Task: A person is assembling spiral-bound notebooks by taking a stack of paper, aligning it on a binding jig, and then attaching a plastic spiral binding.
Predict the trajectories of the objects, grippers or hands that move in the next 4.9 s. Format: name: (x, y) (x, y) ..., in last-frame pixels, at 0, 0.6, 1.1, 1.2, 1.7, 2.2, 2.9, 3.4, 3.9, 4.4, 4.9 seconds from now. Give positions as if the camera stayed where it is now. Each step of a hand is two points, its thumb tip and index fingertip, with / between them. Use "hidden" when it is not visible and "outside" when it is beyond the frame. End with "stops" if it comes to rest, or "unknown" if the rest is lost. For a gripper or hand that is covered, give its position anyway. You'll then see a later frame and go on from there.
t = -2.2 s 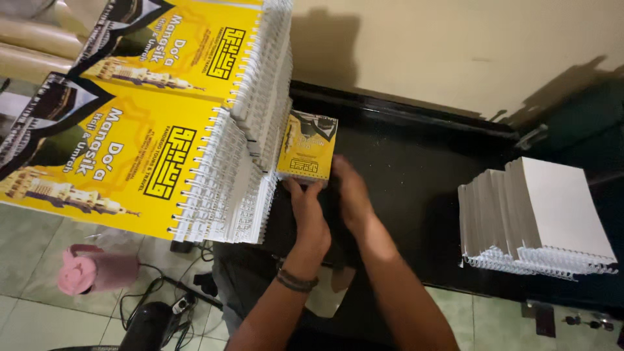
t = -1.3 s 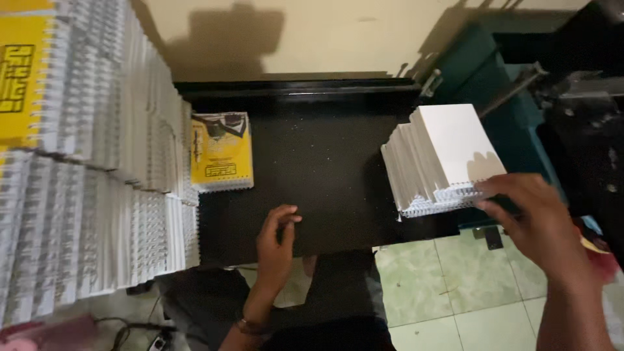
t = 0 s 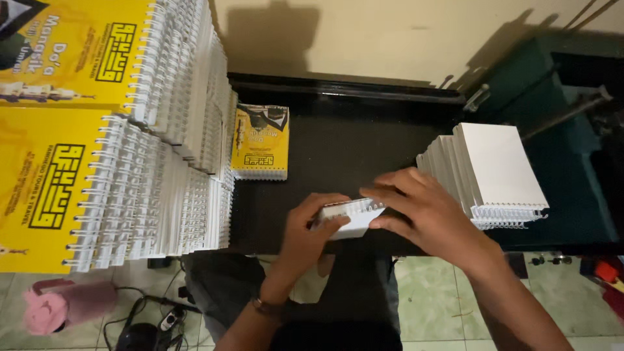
spiral notebook with white back and yellow cover: (349, 216) (349, 219) (356, 189) (352, 185) (349, 181) (352, 155) (352, 128) stops
left hand: (349, 219)/(346, 200) (345, 225)/(344, 196) (334, 208)/(323, 186) (336, 204)/(325, 183) (348, 219)/(320, 181) (345, 188)/(329, 151) (347, 155)/(327, 123) stops
right hand: (371, 223)/(366, 196) (369, 225)/(365, 209) (368, 152)/(371, 141) (361, 149)/(365, 139) (374, 201)/(379, 187) (355, 191)/(374, 161) (355, 157)/(375, 133) stops

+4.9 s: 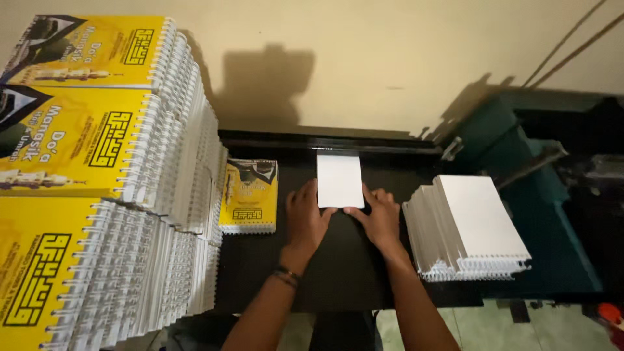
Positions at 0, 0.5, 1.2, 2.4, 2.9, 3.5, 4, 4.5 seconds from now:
spiral notebook with white back and yellow cover: (340, 180) (340, 182) (338, 192) (353, 249) (328, 254) (319, 256) (328, 268) (331, 265)
left hand: (334, 209)/(315, 180) (334, 210)/(313, 181) (337, 216)/(309, 190) (355, 295)/(348, 251) (324, 277)/(316, 268) (294, 279)/(291, 258) (311, 279)/(305, 264) (295, 282)/(300, 267)
right hand: (346, 210)/(361, 184) (346, 210)/(363, 185) (353, 217)/(361, 201) (359, 258)/(359, 255) (330, 268)/(361, 226) (351, 252)/(364, 222) (350, 273)/(350, 249) (365, 268)/(363, 227)

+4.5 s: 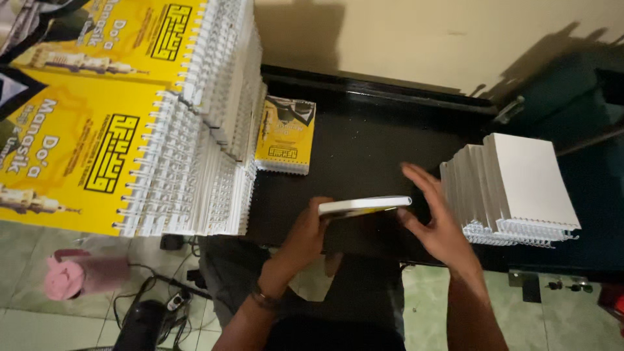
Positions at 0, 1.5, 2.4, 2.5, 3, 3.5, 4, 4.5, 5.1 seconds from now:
spiral notebook with white back and yellow cover: (364, 206) (285, 127) stops
white spiral notebook: (534, 180) (534, 180) (534, 180) (537, 181) (562, 194) (382, 204) (380, 205) (379, 216) (381, 215)
left hand: (325, 219)/(331, 205) (289, 178)/(268, 164) (349, 204)/(359, 199) (352, 205)/(361, 200) (343, 209)/(353, 204) (362, 218)/(359, 189) (379, 210)/(371, 184) (385, 212)/(386, 194) (385, 212)/(386, 201)
right hand: (400, 211)/(405, 169) (297, 130)/(310, 121) (553, 237)/(561, 226) (543, 243)/(554, 226) outside (411, 226)/(408, 214) (402, 207)/(400, 192) (400, 216)/(401, 202) (401, 215)/(402, 198)

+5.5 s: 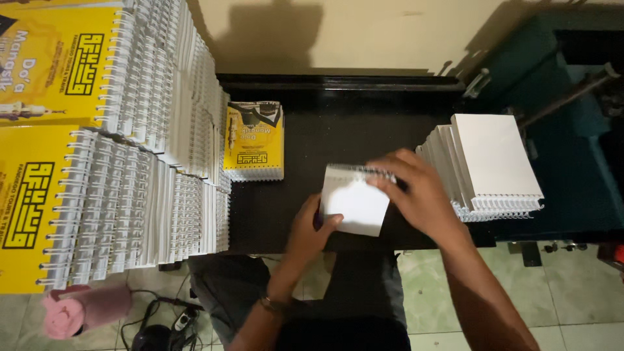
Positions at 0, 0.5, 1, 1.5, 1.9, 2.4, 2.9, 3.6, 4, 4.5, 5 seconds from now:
white spiral notebook: (354, 200) (345, 179) (340, 179) (346, 125) stops
left hand: (344, 214)/(330, 195) (325, 202)/(302, 178) (332, 221)/(308, 174) (341, 157)/(320, 124) (342, 152)/(315, 118) (340, 151)/(316, 116) (340, 147)/(314, 112) (342, 151)/(317, 119) stops
right hand: (370, 184)/(367, 169) (368, 154)/(384, 140) (344, 227)/(375, 186) (351, 160)/(371, 129) (349, 156)/(371, 125) (348, 157)/(366, 124) (351, 151)/(372, 125) stops

